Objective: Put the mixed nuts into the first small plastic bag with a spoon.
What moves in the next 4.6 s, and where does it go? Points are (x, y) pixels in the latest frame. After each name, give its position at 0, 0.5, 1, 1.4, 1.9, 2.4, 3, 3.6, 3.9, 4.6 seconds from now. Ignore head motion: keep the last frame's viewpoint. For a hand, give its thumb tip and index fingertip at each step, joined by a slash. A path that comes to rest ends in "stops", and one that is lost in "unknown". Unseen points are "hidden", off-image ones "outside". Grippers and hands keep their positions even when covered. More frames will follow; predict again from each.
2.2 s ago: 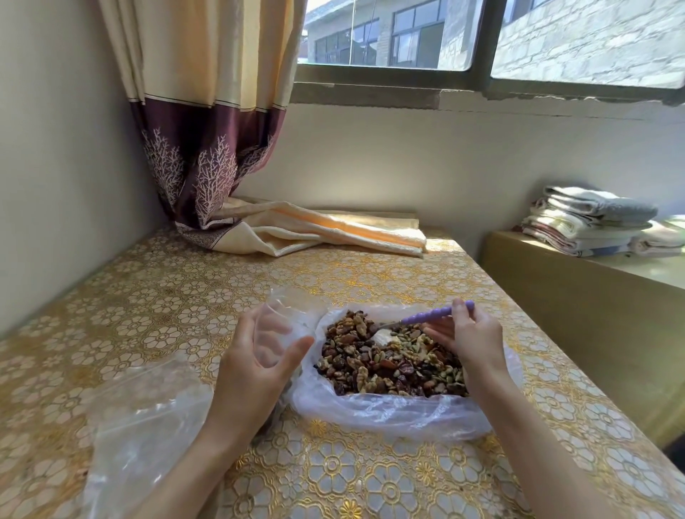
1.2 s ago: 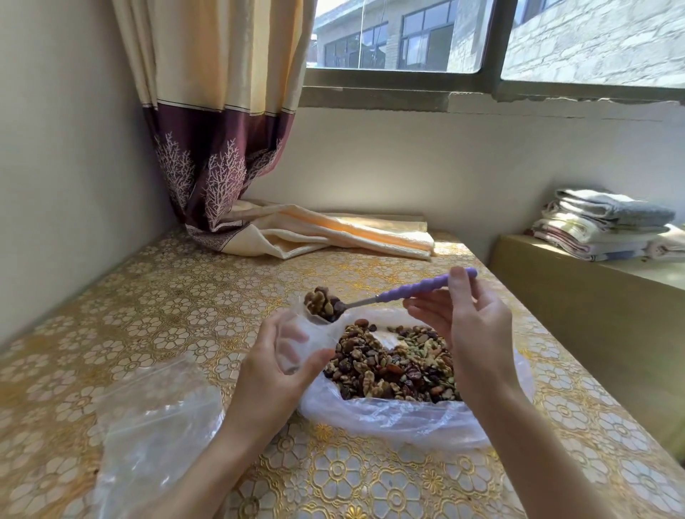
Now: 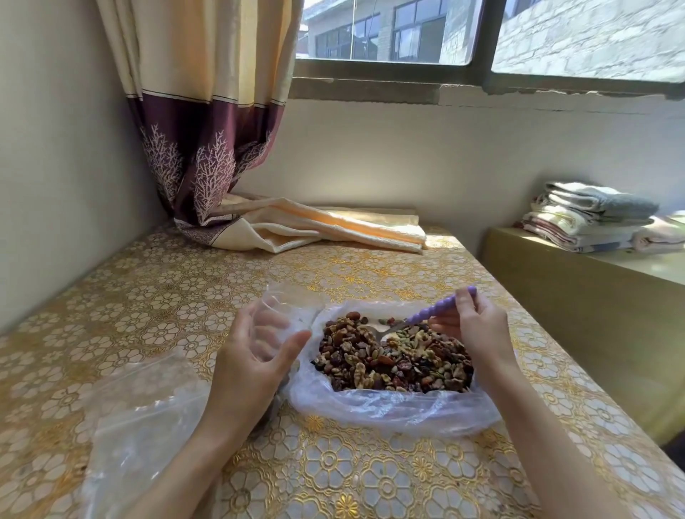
metal spoon with purple handle: (420, 317) (430, 308) (398, 284) (360, 290) (445, 293) (445, 307) (431, 320) (437, 289) (391, 291) (440, 290)
small clear zip bag with nuts: (277, 351) (277, 351) (284, 351) (278, 353) (266, 354) (274, 355) (288, 352) (296, 355) (295, 356) (291, 356)
left hand: (309, 333)/(285, 300) (311, 335)/(286, 297) (320, 342)/(290, 298) (315, 337)/(287, 305) (297, 324)/(276, 292) (307, 335)/(284, 294) (315, 348)/(295, 309) (323, 359)/(298, 313) stops
right hand: (459, 287)/(440, 304) (478, 283)/(457, 298) (460, 258)/(431, 271) (406, 270)/(397, 273) (488, 264)/(475, 277) (488, 273)/(472, 284) (466, 289)/(452, 305) (492, 262)/(468, 277) (445, 257)/(423, 272) (495, 263)/(477, 271)

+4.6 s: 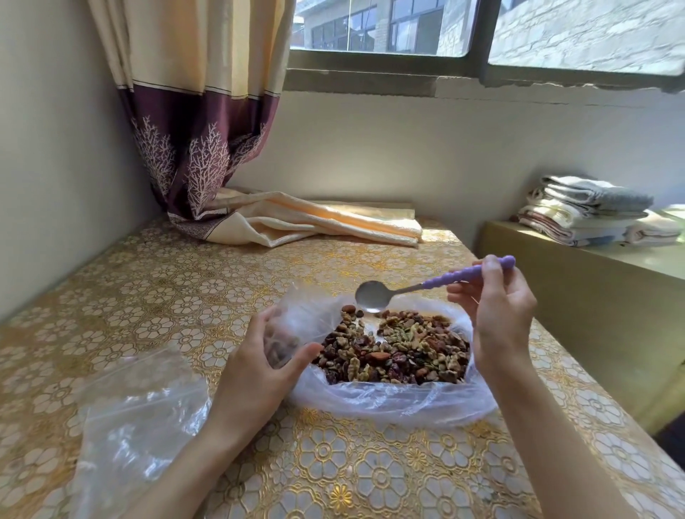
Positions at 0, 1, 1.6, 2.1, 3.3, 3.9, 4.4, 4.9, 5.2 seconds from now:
metal spoon with purple handle: (435, 282) (432, 308) (368, 289) (375, 278) (420, 314) (406, 277) (344, 300) (410, 275) (424, 300)
small clear zip bag with nuts: (285, 349) (286, 348) (289, 349) (282, 349) (282, 345) (285, 349) (279, 351) (269, 348) (266, 345)
left hand: (321, 351)/(290, 306) (320, 348)/(294, 308) (323, 349)/(299, 313) (319, 348)/(288, 309) (313, 345)/(286, 314) (319, 349)/(291, 314) (315, 342)/(289, 319) (283, 325)/(269, 319) (285, 318)/(267, 303)
right hand: (489, 255)/(472, 263) (471, 280)/(451, 297) (416, 257)/(400, 271) (426, 259)/(414, 260) (450, 294)/(432, 306) (455, 253)/(432, 266) (386, 277)/(376, 282) (460, 260)/(441, 266) (462, 267)/(452, 281)

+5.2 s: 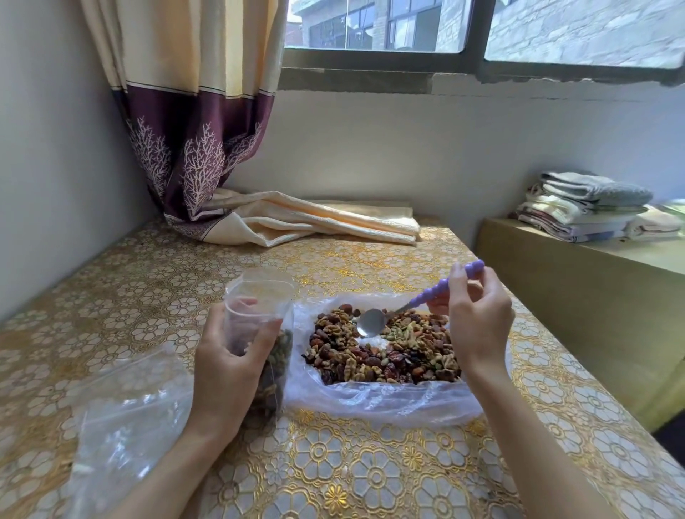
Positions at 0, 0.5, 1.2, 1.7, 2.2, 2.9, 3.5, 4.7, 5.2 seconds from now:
metal spoon with purple handle: (420, 299) (389, 320) (410, 274) (353, 284) (432, 289) (413, 314) (411, 273) (470, 285) (465, 302)
small clear zip bag with nuts: (260, 346) (265, 346) (282, 349) (278, 351) (275, 347) (278, 347) (284, 348) (277, 346) (279, 344)
left hand: (279, 318)/(262, 303) (287, 316)/(268, 311) (317, 354)/(285, 312) (316, 353)/(282, 312) (308, 345)/(283, 315) (309, 348)/(284, 317) (318, 354)/(291, 315) (311, 348)/(285, 316) (312, 350)/(285, 317)
right hand: (458, 265)/(448, 279) (421, 296)/(410, 307) (459, 256)/(430, 267) (399, 263)/(388, 271) (470, 256)/(458, 270) (445, 283)/(432, 299) (464, 241)/(443, 256) (510, 256)/(498, 258) (490, 273)/(476, 284)

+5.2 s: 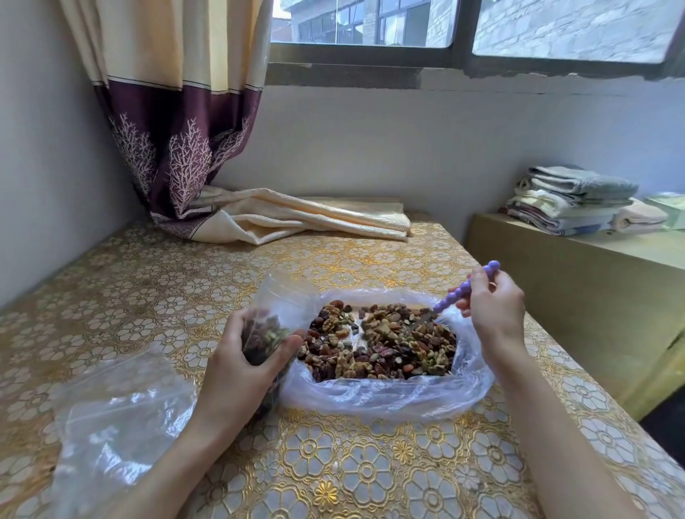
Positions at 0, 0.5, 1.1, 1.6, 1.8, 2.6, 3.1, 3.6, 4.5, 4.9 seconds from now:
metal spoon with purple handle: (454, 295) (432, 295) (352, 278) (397, 250) (435, 277) (406, 304) (386, 267) (349, 274) (422, 304) (421, 305)
left hand: (300, 346)/(273, 314) (302, 347)/(278, 315) (308, 351)/(283, 316) (299, 346)/(274, 316) (285, 332)/(263, 313) (287, 333)/(270, 320) (304, 348)/(283, 325) (303, 346)/(279, 317) (279, 313)/(270, 319) (296, 338)/(270, 312)
right hand: (478, 266)/(465, 278) (477, 266)/(461, 279) (399, 242)/(386, 255) (455, 233)/(440, 236) (479, 244)/(466, 255) (444, 279)/(426, 293) (442, 238)/(422, 249) (398, 249)/(386, 252) (457, 266)/(443, 278) (454, 273)/(439, 289)

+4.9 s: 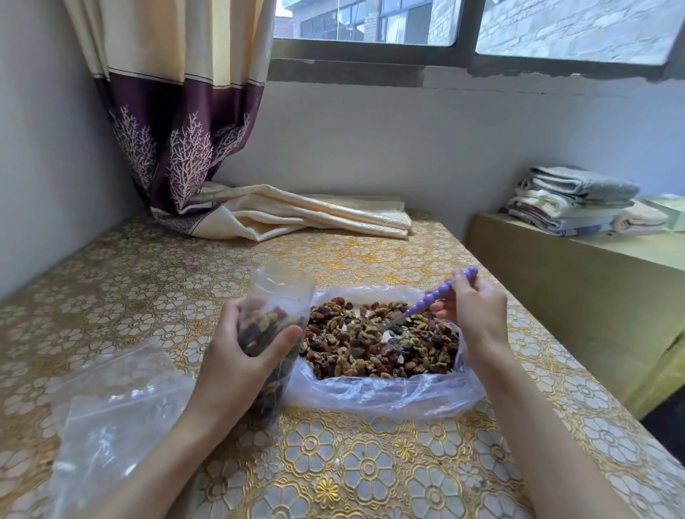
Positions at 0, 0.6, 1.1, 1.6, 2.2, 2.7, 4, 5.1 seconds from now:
metal spoon with purple handle: (423, 303) (389, 263) (367, 258) (424, 293) (389, 312) (395, 311) (330, 264) (391, 308)
small clear zip bag with nuts: (269, 337) (282, 338) (275, 336) (240, 324) (253, 334) (227, 311) (257, 318) (233, 320)
left hand: (298, 334)/(272, 308) (315, 360)/(283, 301) (305, 354)/(276, 304) (271, 320)/(238, 291) (268, 361)/(258, 300) (259, 335)/(234, 284) (290, 343)/(257, 295) (265, 322)/(237, 298)
right hand: (457, 271)/(441, 286) (444, 232)/(425, 244) (420, 239)/(407, 241) (460, 251)/(450, 264) (422, 278)/(409, 300) (435, 279)/(421, 298) (376, 249)/(362, 260) (425, 273)/(412, 292)

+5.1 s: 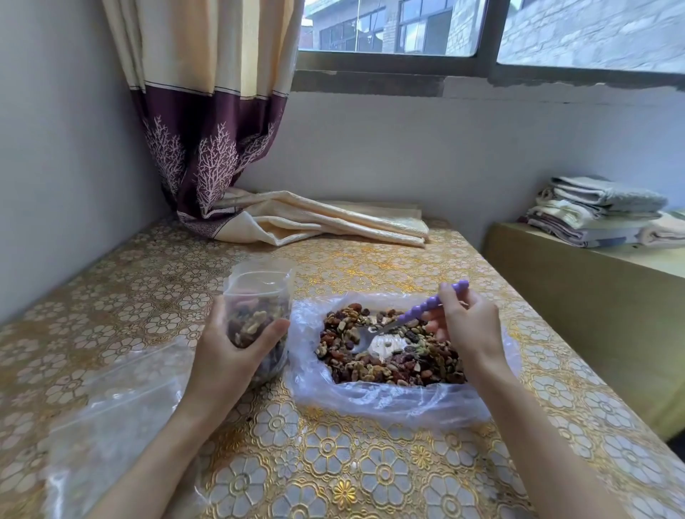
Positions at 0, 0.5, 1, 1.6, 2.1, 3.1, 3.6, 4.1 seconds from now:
metal spoon with purple handle: (408, 316) (386, 325) (409, 300) (357, 278) (395, 262) (402, 332) (417, 321) (421, 280)
small clear zip bag with nuts: (257, 322) (263, 322) (273, 322) (281, 321) (270, 317) (252, 314) (279, 333) (292, 334)
left hand: (287, 326)/(261, 301) (293, 332)/(268, 304) (300, 335)/(272, 305) (317, 339)/(280, 296) (301, 330)/(264, 304) (281, 314)/(249, 299) (308, 376)/(288, 299) (324, 368)/(294, 303)
right hand: (443, 282)/(430, 301) (416, 304)/(406, 319) (449, 280)/(433, 294) (401, 248)/(385, 267) (447, 249)/(428, 257) (432, 290)/(421, 315) (457, 287)/(443, 307) (474, 253)/(448, 271)

